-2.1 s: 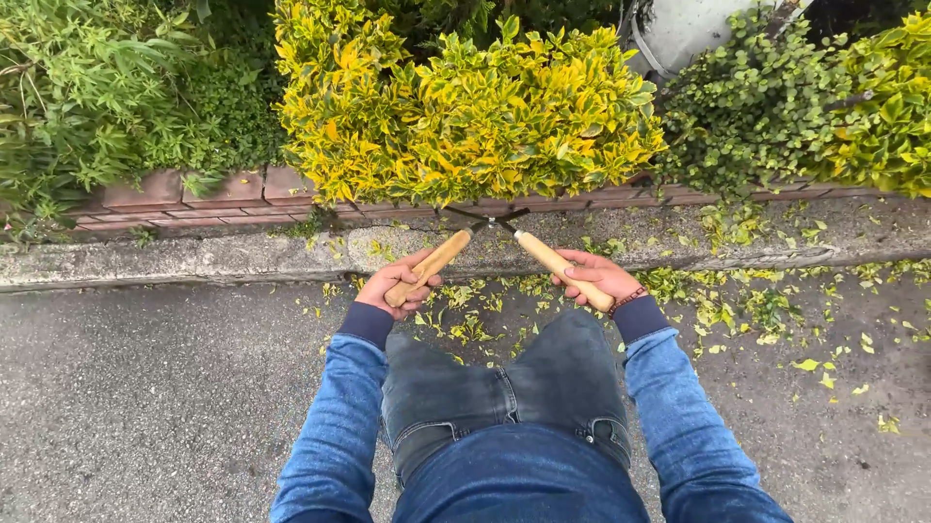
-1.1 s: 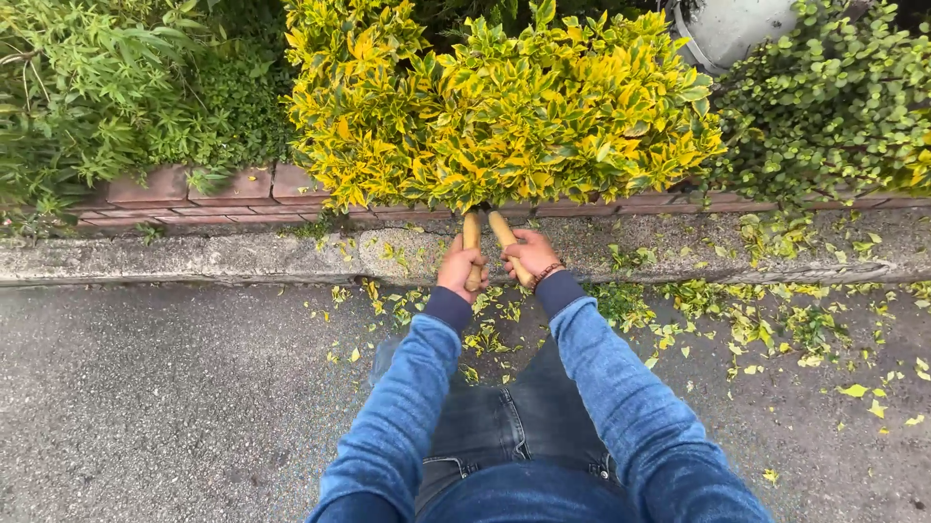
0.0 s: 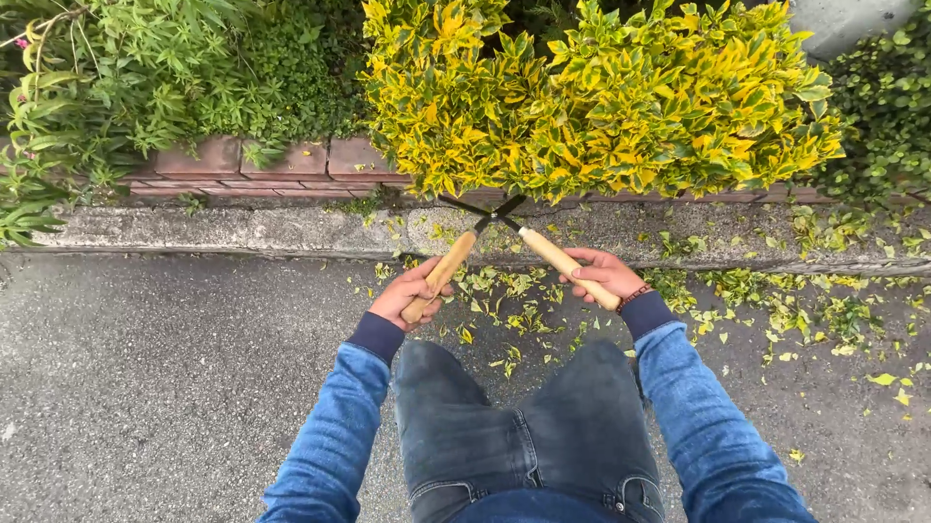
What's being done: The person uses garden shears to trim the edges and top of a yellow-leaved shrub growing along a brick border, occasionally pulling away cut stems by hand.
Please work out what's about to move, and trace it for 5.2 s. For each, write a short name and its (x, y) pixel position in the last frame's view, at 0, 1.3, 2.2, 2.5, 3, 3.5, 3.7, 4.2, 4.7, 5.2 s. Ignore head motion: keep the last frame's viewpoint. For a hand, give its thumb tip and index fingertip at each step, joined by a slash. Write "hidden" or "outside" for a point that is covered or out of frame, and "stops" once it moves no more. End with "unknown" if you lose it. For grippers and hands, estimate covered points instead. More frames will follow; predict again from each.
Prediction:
wooden-handled garden shears: (493, 218) (478, 217) (476, 193) (487, 196) (522, 234) (513, 196) (512, 202) (518, 195) (545, 209) (578, 209)
left hand: (430, 296)/(442, 254) (415, 299)/(429, 255) (443, 251)/(439, 220) (444, 263)/(446, 229) (436, 308)/(458, 266) (461, 255)/(468, 221) (515, 259)/(496, 223) (508, 256)/(492, 217) (476, 283)/(487, 243) (494, 290)/(508, 244)
right hand: (572, 274)/(563, 251) (546, 275)/(541, 251) (516, 235)/(517, 218) (543, 246)/(539, 226) (604, 295)/(589, 270) (570, 245)/(566, 225) (544, 245)/(546, 226) (555, 240)/(559, 222) (615, 264)/(607, 245) (667, 271)/(648, 250)

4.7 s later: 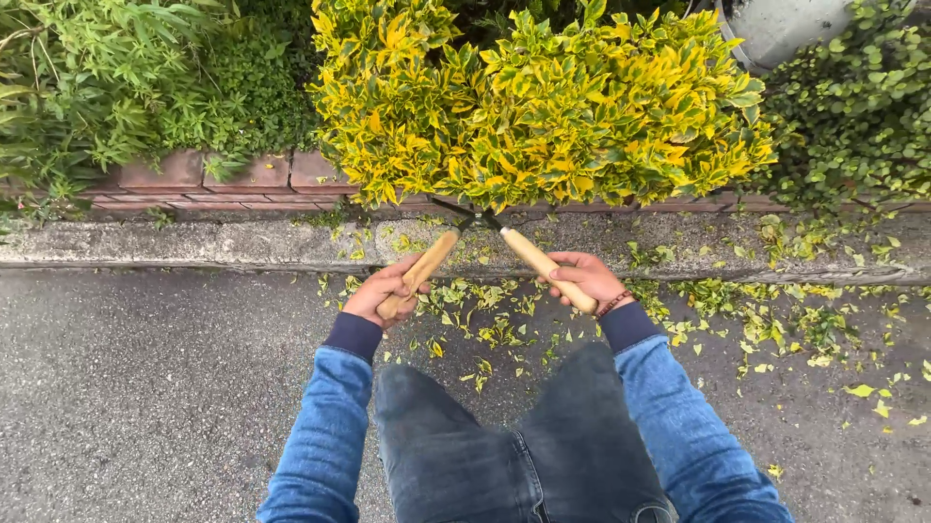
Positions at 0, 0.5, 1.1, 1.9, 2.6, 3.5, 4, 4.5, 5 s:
wooden-handled garden shears: (479, 219) (504, 219) (524, 207) (592, 206) (653, 202) (741, 212) (750, 208) (724, 295) (749, 286)
left hand: (406, 294)/(423, 254) (413, 300)/(436, 254) (416, 304)/(443, 252) (527, 273)/(531, 237) (655, 269)/(625, 227) (725, 287)/(679, 250) (796, 264)/(726, 234) (711, 222)/(687, 198) (715, 275)/(690, 271)
right hand: (549, 275)/(546, 257) (595, 282)/(580, 261) (635, 282)/(615, 261) (669, 274)/(657, 258) (673, 255)/(675, 241) (804, 287)/(784, 268) (782, 263)/(770, 250) (762, 355)/(759, 335) (807, 368)/(799, 339)

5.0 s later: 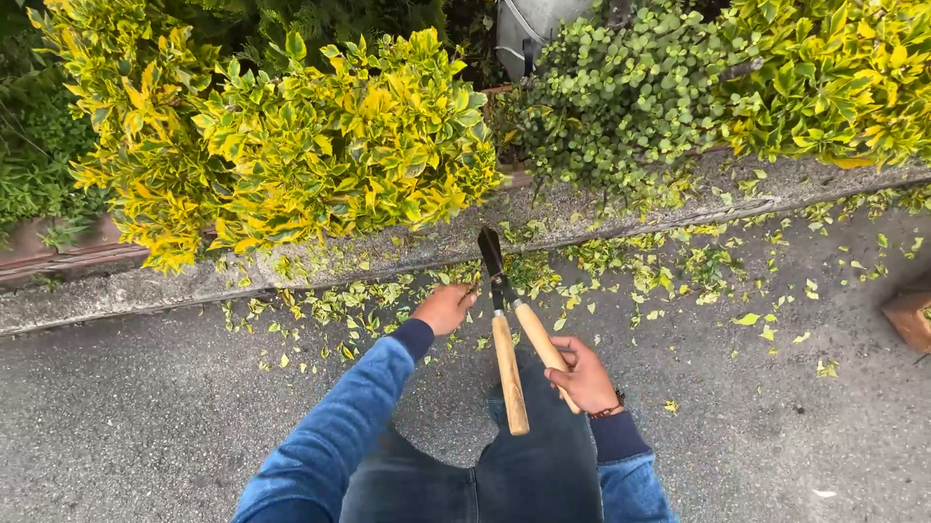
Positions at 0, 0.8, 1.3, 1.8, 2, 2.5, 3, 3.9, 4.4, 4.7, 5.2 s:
wooden-handled garden shears: (505, 299) (444, 268) (403, 250) (353, 268) (314, 307) (16, 399) outside outside outside outside outside
left hand: (474, 293)/(467, 285) (337, 369)/(360, 324) (367, 352)/(363, 300) (354, 352)/(355, 315) (244, 433)/(265, 376) outside outside outside outside outside outside
right hand: (547, 375)/(552, 342) (551, 344)/(546, 316) (478, 322)/(495, 292) (400, 323)/(426, 290) (427, 370)/(437, 331) (131, 443)/(160, 405) outside/(35, 337) outside outside outside/(4, 235) outside

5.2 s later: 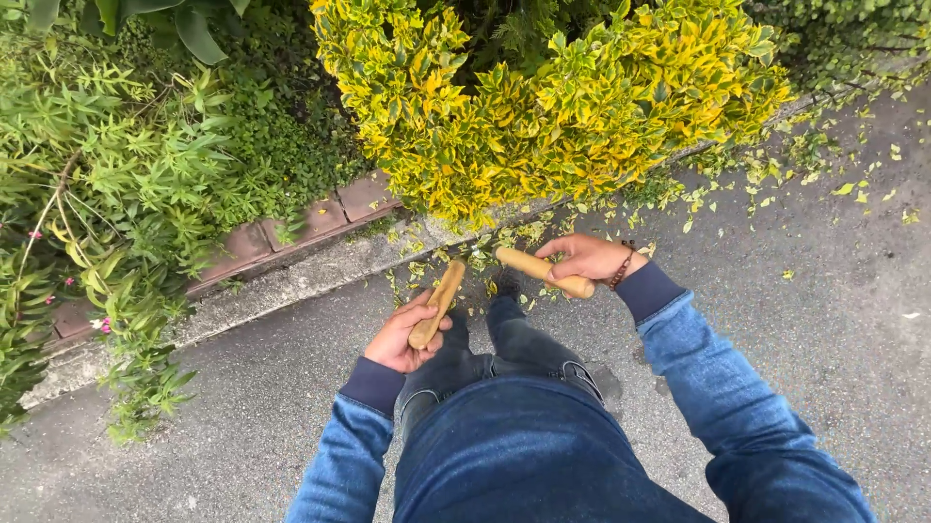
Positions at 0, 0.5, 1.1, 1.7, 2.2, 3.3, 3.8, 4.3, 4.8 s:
wooden-handled garden shears: (476, 253) (402, 245) (393, 215) (378, 214) (376, 194) (311, 154) (308, 120) (295, 69) (280, 52)
left hand: (437, 308)/(438, 288) (323, 282)/(339, 266) (355, 272)/(367, 255) (297, 218)/(322, 209) (340, 243)/(355, 232) (201, 118)/(237, 118) (248, 148)/(271, 135) (204, 39)/(236, 39) (185, 36)/(216, 33)
right hand: (549, 273)/(539, 253) (454, 342)/(447, 291) (375, 298)/(387, 274) (375, 315)/(390, 287) (355, 275)/(371, 257) (315, 260)/(334, 242) (294, 201)/(317, 192) (302, 182)/(322, 173) (276, 171)/(297, 160)

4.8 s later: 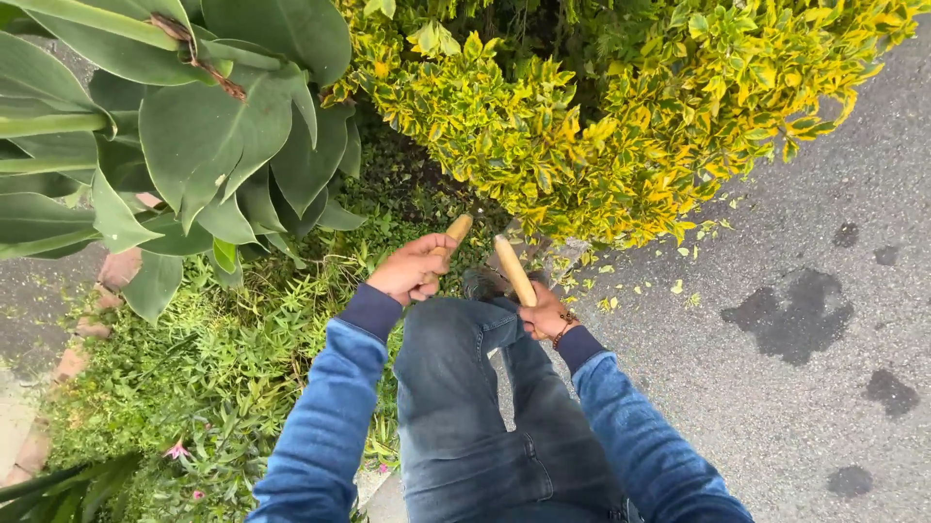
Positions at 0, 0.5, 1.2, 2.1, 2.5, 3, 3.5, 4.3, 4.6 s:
wooden-handled garden shears: (483, 219) (456, 189) (431, 164) (411, 152) (419, 158) (412, 147) (454, 198) (472, 233) (461, 211)
left hand: (443, 270)/(454, 247) (471, 253)/(472, 236) (423, 218)/(429, 198) (399, 218)/(404, 199) (402, 204)/(392, 177) (398, 190)/(386, 165) (405, 224)/(410, 207) (388, 271)/(400, 244) (389, 255)/(396, 229)
right hand: (520, 313)/(521, 290) (480, 269)/(480, 252) (459, 244)/(465, 228) (445, 227)/(455, 208) (445, 241)/(454, 221) (436, 227)/(446, 206) (500, 291)/(502, 266) (540, 326)/(535, 298) (529, 294)/(528, 265)

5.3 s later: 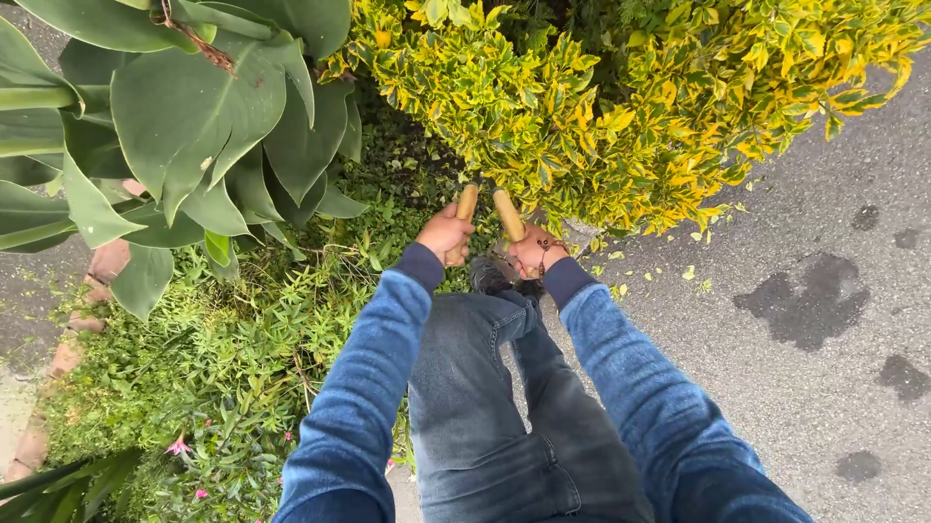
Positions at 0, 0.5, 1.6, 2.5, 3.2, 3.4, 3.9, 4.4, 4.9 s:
wooden-handled garden shears: (484, 185) (495, 187) (519, 263) (568, 389) (708, 379) (692, 294) (629, 310) (595, 228) (554, 190)
left hand: (471, 227)/(455, 203) (499, 243)/(476, 217) (487, 388)/(494, 342) (551, 490)/(551, 451) outside/(706, 467) (767, 492)/(734, 439) (684, 403)/(670, 384) (626, 316)/(618, 308) (571, 271)/(562, 261)
right hand: (509, 248)/(513, 235) (518, 257)/(526, 249) (590, 366)/(588, 332) (633, 446)/(629, 428) (767, 439)/(757, 396) (776, 402)/(766, 384) (682, 442)/(684, 422) (704, 268)/(680, 221) (665, 185)/(627, 159)

